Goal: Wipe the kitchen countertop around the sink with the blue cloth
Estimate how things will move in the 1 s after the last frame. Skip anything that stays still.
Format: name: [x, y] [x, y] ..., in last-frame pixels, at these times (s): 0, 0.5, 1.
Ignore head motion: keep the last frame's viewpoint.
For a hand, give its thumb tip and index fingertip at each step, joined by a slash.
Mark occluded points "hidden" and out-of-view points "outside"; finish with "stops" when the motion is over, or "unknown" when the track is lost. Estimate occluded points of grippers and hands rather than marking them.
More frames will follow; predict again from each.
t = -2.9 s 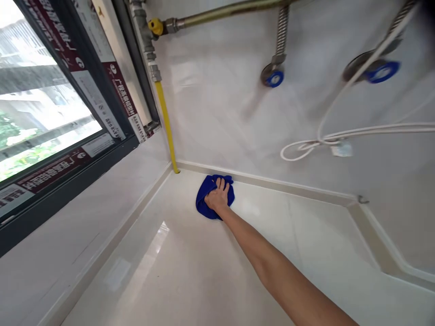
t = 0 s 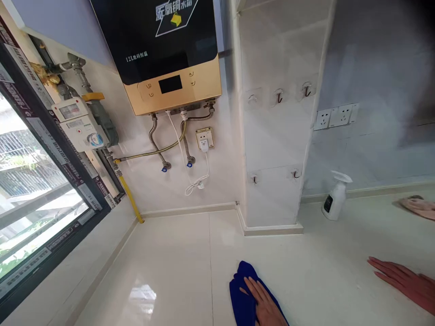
blue cloth: [253, 295] [275, 317] [250, 310]
right hand: [262, 322]/[246, 299] outside/[264, 305] outside

